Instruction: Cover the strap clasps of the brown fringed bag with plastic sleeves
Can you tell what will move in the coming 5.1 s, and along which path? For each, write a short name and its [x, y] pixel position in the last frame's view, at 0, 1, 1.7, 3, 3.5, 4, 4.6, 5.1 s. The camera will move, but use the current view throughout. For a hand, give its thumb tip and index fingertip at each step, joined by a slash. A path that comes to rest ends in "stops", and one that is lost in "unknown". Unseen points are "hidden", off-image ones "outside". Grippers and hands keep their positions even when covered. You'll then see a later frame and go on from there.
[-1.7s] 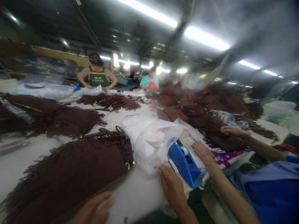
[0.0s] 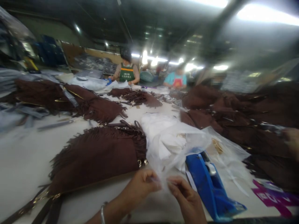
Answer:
small clear plastic sleeve: [163, 185] outside outside outside outside outside outside outside
left hand: [163, 189]/[161, 185] outside outside outside outside outside outside outside
right hand: [171, 185]/[169, 184] outside outside unknown

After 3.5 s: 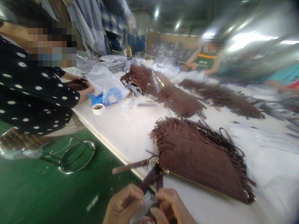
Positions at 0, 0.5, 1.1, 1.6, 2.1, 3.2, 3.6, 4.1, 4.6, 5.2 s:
small clear plastic sleeve: [147, 205] [146, 209] [148, 210] [142, 212] [143, 213] [145, 207] [143, 200] [141, 202] [141, 200] [149, 199]
left hand: [142, 201]/[140, 205] [144, 202]/[143, 207] [145, 205]/[143, 209] [142, 196]/[141, 207] [142, 199]/[142, 207] [141, 198]/[141, 206] [138, 192]/[138, 199] [138, 194]/[137, 201] [138, 194]/[137, 200] [145, 192]/[144, 198]

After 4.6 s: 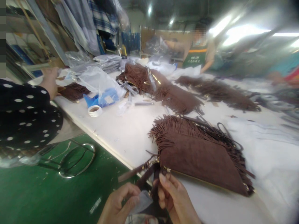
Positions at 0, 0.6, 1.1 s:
small clear plastic sleeve: [142, 202] [150, 199] [156, 194]
left hand: [139, 195]/[138, 201] [146, 193]/[145, 199] [153, 187]/[151, 195]
right hand: [162, 175]/[161, 184] [162, 177]/[164, 185] [162, 194]/[160, 193]

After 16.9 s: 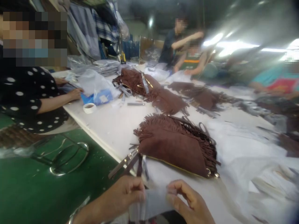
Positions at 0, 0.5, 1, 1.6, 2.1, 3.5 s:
brown fringed suede bag: [175, 146] [175, 146] [175, 146] [171, 148] [167, 144] [176, 146]
small clear plastic sleeve: [154, 202] [118, 202] [103, 184] [102, 185] [85, 190] [108, 175]
left hand: [147, 197]/[143, 202] [111, 205]/[116, 200] [108, 176]/[106, 184] [97, 182]/[100, 189] [88, 184]/[92, 188] [110, 170]/[109, 177]
right hand: [169, 194]/[168, 193] [121, 193]/[124, 187] [122, 176]/[123, 176] [111, 169]/[115, 178] [115, 162]/[117, 172] [133, 165]/[131, 156]

